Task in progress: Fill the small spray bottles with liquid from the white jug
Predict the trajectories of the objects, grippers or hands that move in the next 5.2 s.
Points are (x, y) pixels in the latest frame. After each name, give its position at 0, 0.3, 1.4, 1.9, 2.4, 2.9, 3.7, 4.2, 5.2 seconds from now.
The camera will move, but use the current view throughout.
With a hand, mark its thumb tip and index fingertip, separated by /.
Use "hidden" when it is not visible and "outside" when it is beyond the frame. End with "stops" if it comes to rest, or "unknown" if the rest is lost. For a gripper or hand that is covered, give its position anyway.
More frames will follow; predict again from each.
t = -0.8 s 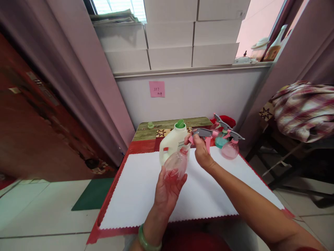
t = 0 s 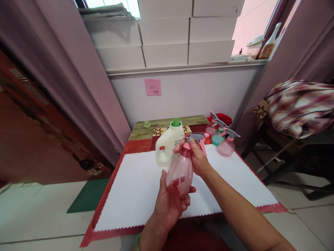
pink translucent bottle: (181, 173) (179, 174) (173, 174) (176, 174) (177, 177) (177, 174) (179, 170) (179, 174) (182, 173)
pink and grey spray head: (197, 139) (195, 142) (198, 145) (201, 148) (200, 147) (201, 146) (206, 148) (205, 149) (205, 146)
left hand: (166, 169)/(187, 178) (167, 170)/(184, 178) (185, 182)/(158, 168) (186, 187)/(164, 171) (166, 170)/(184, 177) (174, 173)/(170, 169) (182, 180)/(165, 162) (185, 182)/(171, 169) (187, 183)/(171, 166)
right hand: (191, 139)/(182, 146) (189, 140)/(182, 148) (191, 144)/(183, 150) (195, 145)/(186, 153) (192, 147)/(185, 155) (194, 145)/(186, 152) (200, 145)/(192, 153) (198, 144)/(190, 156) (198, 140)/(190, 154)

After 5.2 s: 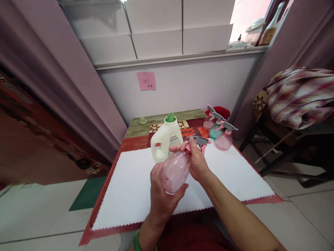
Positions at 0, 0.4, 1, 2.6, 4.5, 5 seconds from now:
pink translucent bottle: (176, 172) (176, 170) (177, 168) (183, 169) (133, 133) (141, 136)
pink and grey spray head: (200, 142) (203, 144) (201, 142) (207, 144) (134, 117) (153, 134)
left hand: (181, 181)/(165, 165) (163, 176)/(165, 159) (183, 180)/(169, 163) (184, 170)/(179, 160) (139, 135)/(129, 131) (143, 136)/(137, 133)
right hand: (191, 137)/(184, 152) (198, 138)/(189, 150) (193, 137)/(185, 148) (193, 141)/(191, 150) (226, 137)/(238, 136) (220, 136)/(226, 136)

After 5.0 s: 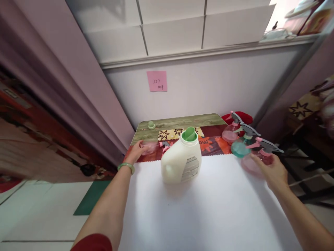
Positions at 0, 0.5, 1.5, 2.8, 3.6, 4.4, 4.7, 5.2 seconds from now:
pink translucent bottle: (254, 164) (251, 191) (200, 243) (203, 220) (182, 188) (164, 145) (165, 140) (166, 131)
pink and grey spray head: (267, 146) (289, 182) (275, 246) (241, 208) outside outside outside outside
left hand: (152, 146)/(145, 142) (173, 202)/(173, 191) outside/(179, 214) (183, 218)/(198, 192) (163, 183)/(184, 176) (150, 138)/(160, 139) unknown
right hand: (252, 155)/(260, 155) (261, 191)/(264, 181) (234, 206)/(222, 224) (209, 184)/(200, 200) (288, 106)/(274, 150) (333, 166)/(333, 178) outside outside

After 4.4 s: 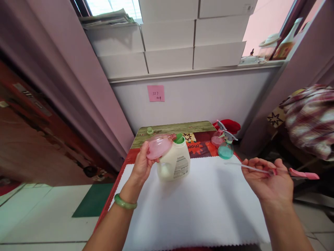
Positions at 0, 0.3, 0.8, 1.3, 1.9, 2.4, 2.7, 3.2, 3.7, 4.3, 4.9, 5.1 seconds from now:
pink translucent bottle: (160, 147) (160, 143) (161, 136) (163, 132) (171, 126) (176, 125) (176, 126) (175, 125) (176, 125) (166, 131) (169, 176) (166, 177)
pink and grey spray head: (295, 174) (297, 175) (300, 177) (297, 178) (297, 179) (297, 180) (300, 181) (302, 181) (300, 180) (299, 181) (267, 155) (258, 148)
right hand: (276, 161)/(272, 170) (276, 163)/(274, 172) (276, 165)/(277, 176) (273, 166)/(274, 175) (272, 167)/(275, 177) (272, 167)/(274, 178) (274, 167)/(276, 178) (276, 167)/(277, 179) (275, 168)/(278, 179) (273, 167)/(275, 179) (256, 138)/(247, 155) (245, 131)/(235, 150)

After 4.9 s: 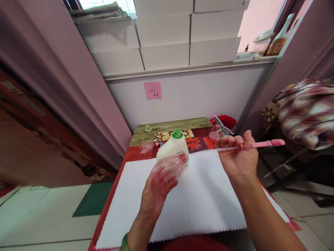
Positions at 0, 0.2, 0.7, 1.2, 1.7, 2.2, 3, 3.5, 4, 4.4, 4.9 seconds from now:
pink translucent bottle: (169, 169) (166, 171) (168, 170) (173, 172) (175, 175) (175, 175) (176, 178) (176, 178) (174, 176) (179, 181) (183, 180)
pink and grey spray head: (260, 144) (253, 137) (212, 141) (202, 145) (206, 144) (206, 146) (210, 149) (209, 149) (208, 148) (208, 151) (216, 154)
left hand: (156, 169)/(164, 166) (152, 171)/(161, 167) (153, 170)/(163, 167) (157, 168)/(170, 168) (160, 170)/(174, 175) (160, 170)/(173, 174) (162, 171)/(174, 173) (163, 170)/(175, 172) (180, 186)/(160, 172) (193, 209)/(169, 179) (188, 193)/(172, 167)
right hand: (250, 129)/(242, 146) (240, 122)/(231, 141) (200, 129)/(198, 147) (188, 137)/(183, 153) (188, 139)/(182, 152) (189, 143)/(183, 155) (192, 144)/(184, 157) (191, 145)/(183, 155) (192, 141)/(185, 152) (191, 146)/(191, 158) (199, 148)/(196, 159)

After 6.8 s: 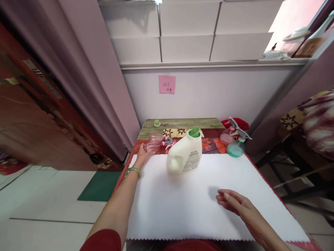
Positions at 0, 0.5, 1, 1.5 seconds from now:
teal spray bottle: (236, 148) (236, 147) (240, 150) (211, 191)
right hand: (224, 192)/(218, 194) (238, 141)/(248, 141) (242, 138)/(242, 139) (219, 168)/(216, 162)

